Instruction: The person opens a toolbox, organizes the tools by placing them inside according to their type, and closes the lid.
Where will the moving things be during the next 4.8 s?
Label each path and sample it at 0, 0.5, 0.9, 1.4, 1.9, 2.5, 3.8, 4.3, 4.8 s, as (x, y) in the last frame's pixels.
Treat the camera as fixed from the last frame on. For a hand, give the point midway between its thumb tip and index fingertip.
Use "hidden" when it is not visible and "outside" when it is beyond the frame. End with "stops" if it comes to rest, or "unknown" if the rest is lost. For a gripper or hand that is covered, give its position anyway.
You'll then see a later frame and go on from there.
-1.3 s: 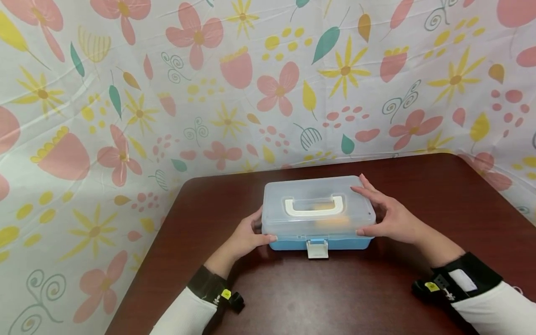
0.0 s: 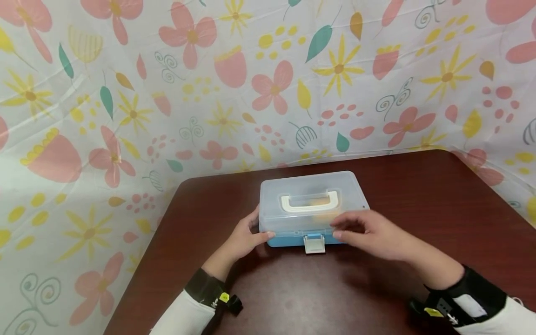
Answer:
right hand: (343, 230) (332, 249) (331, 250) (331, 252) (331, 250) (331, 247) (333, 240) (320, 223) (320, 224)

